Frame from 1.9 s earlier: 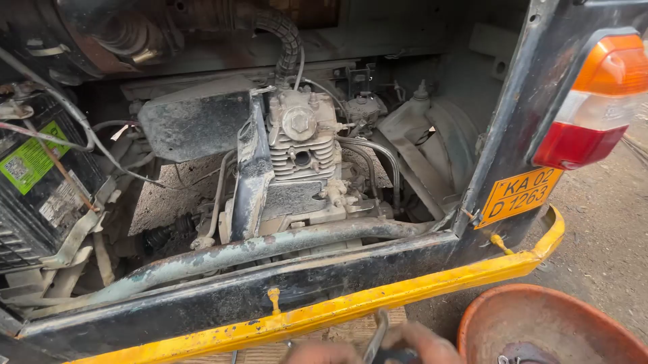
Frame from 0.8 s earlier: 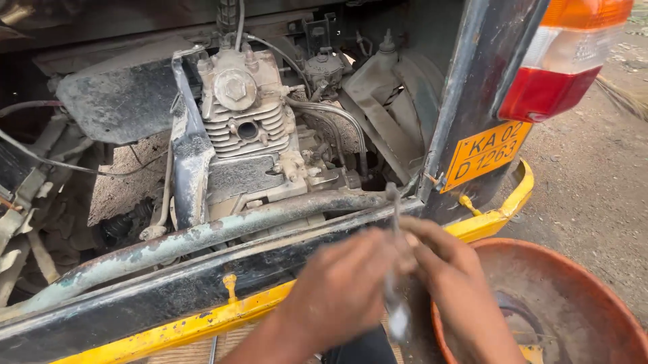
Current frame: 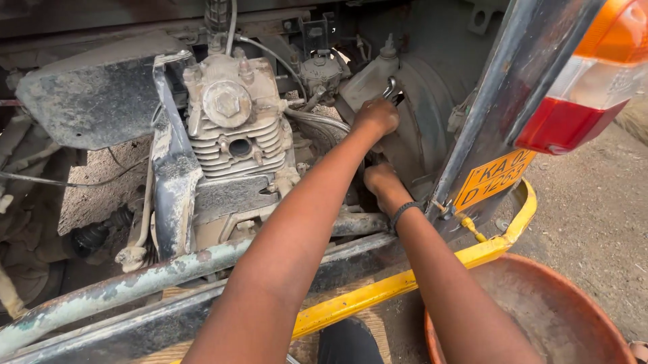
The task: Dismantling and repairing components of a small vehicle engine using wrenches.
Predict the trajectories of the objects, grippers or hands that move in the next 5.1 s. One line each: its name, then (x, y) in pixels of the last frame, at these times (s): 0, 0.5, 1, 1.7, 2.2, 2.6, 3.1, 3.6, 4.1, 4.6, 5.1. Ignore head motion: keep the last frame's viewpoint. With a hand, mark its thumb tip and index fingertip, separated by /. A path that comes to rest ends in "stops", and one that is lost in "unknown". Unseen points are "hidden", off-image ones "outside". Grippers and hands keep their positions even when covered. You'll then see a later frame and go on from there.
long steel offset ring spanner: (380, 129) (374, 139) (375, 129) (379, 132) (382, 117) (411, 187) (420, 179) (418, 189) (409, 173) (383, 141) (372, 136)
left hand: (386, 121)/(382, 120) (375, 122)/(376, 122) (378, 113)/(372, 110) (400, 83)/(386, 84) (389, 66)/(376, 83) (431, 107)/(409, 120) (402, 157)/(409, 141) (426, 187)/(440, 173) (412, 169)/(425, 158) (394, 105)/(387, 114) (379, 102)/(374, 106)
right hand: (371, 168)/(371, 172) (372, 182)/(369, 187) (369, 175)/(365, 185) (371, 184)/(370, 191) (405, 82)/(395, 87) (415, 142)/(395, 140) (415, 165)/(404, 161) (385, 199)/(384, 183) (383, 198)/(380, 191) (385, 195)/(380, 192) (385, 176)/(374, 177)

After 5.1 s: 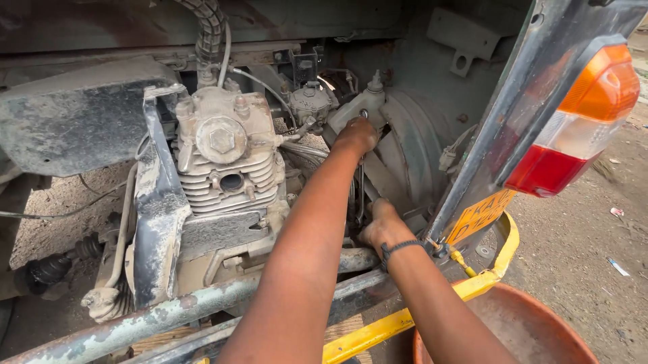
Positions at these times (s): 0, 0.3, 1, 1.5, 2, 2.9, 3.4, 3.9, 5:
long steel offset ring spanner: (362, 167) (386, 176) (373, 171) (367, 168) (396, 182) (387, 177) (353, 170) (391, 196) (349, 164)
left hand: (369, 133)/(364, 136) (395, 157)/(391, 153) (380, 142)/(375, 147) (378, 142)/(365, 135) (416, 176)/(411, 169) (399, 175)/(405, 157) (366, 141)/(349, 129) (405, 190)/(409, 175) (355, 133)/(350, 126)
right hand: (376, 207)/(365, 207) (374, 212)/(362, 213) (355, 217)/(347, 223) (361, 222)/(361, 231) (362, 216)/(362, 221) (369, 244)/(369, 256) (353, 253)/(352, 260) (360, 237)/(360, 244) (362, 261)/(362, 267)

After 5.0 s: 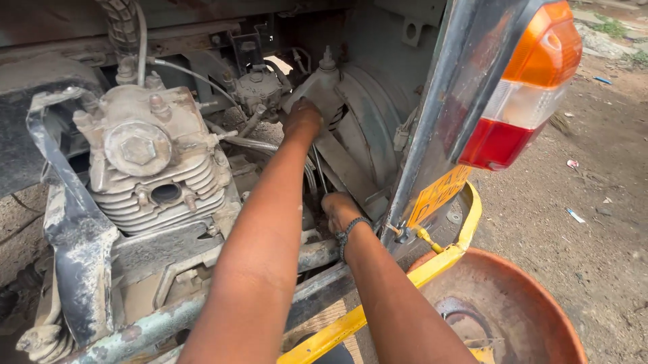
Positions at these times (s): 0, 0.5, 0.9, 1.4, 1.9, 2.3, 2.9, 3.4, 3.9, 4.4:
long steel offset ring spanner: (316, 154) (357, 177) (328, 156) (351, 177) (328, 154) (345, 159) (346, 167) (309, 169) (360, 179) (331, 148)
left hand: (317, 121)/(312, 114) (378, 172)/(378, 153) (334, 128)/(324, 120) (355, 165)/(351, 152) (330, 128)/(323, 127) (347, 145)/(346, 141) (352, 144)/(347, 139) (304, 130)/(297, 123) (375, 171)/(371, 150) (336, 115)/(323, 115)
right hand: (339, 250)/(339, 256) (333, 202)/(331, 206) (333, 197)/(329, 203) (339, 207)/(339, 222) (334, 197)/(332, 209) (335, 210)/(332, 218) (329, 209)/(328, 213) (329, 232)/(329, 240) (333, 207)/(331, 211) (339, 237)/(336, 244)

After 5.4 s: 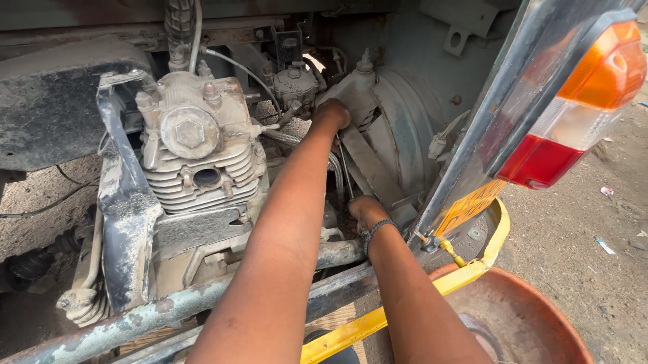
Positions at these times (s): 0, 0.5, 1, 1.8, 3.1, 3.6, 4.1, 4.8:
long steel offset ring spanner: (342, 157) (371, 156) (396, 171) (387, 164) (382, 173) (372, 161) (346, 153) (382, 187)
left hand: (344, 116)/(339, 123) (384, 130)/(377, 115) (421, 159)/(432, 130) (401, 146)/(414, 113) (399, 148)/(410, 128) (394, 138)/(392, 125) (342, 109)/(331, 93) (399, 186)/(409, 174)
right hand: (355, 208)/(358, 220) (355, 205)/(360, 215) (355, 199)/(356, 201) (345, 195)/(348, 202) (348, 203)/(350, 207) (347, 205)/(350, 214) (352, 204)/(359, 212) (348, 196)/(346, 203)

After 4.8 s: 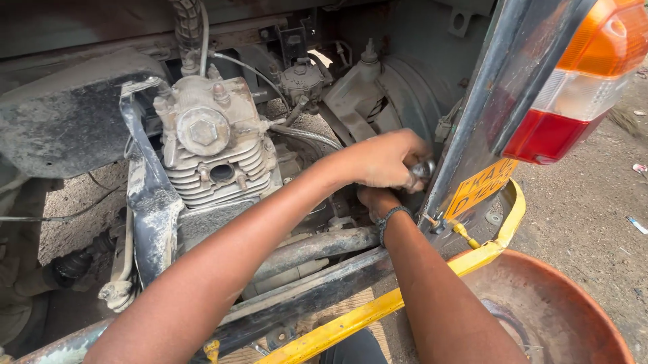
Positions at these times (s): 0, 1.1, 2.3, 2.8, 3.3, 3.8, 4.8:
long steel offset ring spanner: (395, 184) (395, 175) (399, 170) (372, 151) (356, 148) (398, 181) (374, 121)
left hand: (411, 182)/(421, 169) (414, 169)/(418, 167) (409, 156)/(414, 155) (388, 122)/(385, 119) (356, 108)/(351, 114) (404, 164)/(408, 155) (398, 98)/(382, 94)
right hand: (363, 195)/(361, 201) (361, 224)/(361, 235) (370, 230)/(371, 240) (369, 189)/(364, 200) (369, 196)/(364, 204) (366, 198)/(364, 204) (366, 203)/(366, 211)

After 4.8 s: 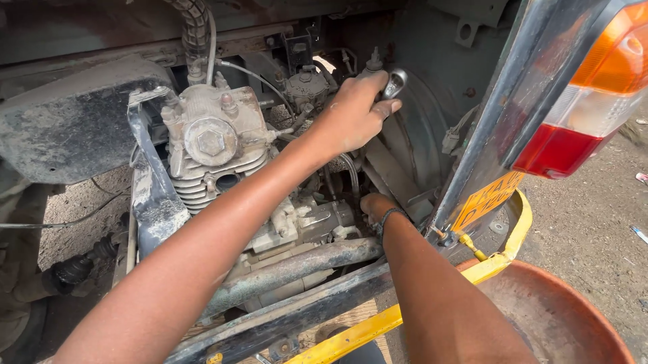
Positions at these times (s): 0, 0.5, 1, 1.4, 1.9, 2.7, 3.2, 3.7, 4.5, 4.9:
long steel offset ring spanner: (375, 126) (365, 161) (367, 160) (345, 108) (368, 120) (315, 255) (292, 307) outside hidden hidden
left hand: (399, 104)/(383, 100) (372, 142)/(371, 130) (374, 140)/(373, 130) (372, 82)/(353, 80) (379, 94)/(371, 89) (348, 196)/(342, 188) (347, 262)/(325, 241) (354, 178)/(356, 174) (356, 179)/(357, 176) (356, 184)/(359, 181)
right hand: (365, 206)/(364, 215) (365, 202)/(363, 206) (362, 202)/(357, 212) (364, 203)/(359, 210) (364, 202)/(361, 206) (356, 202)/(361, 207) (362, 206)/(364, 212) (371, 218)/(373, 228) (363, 211)/(361, 219) (366, 205)/(361, 217)

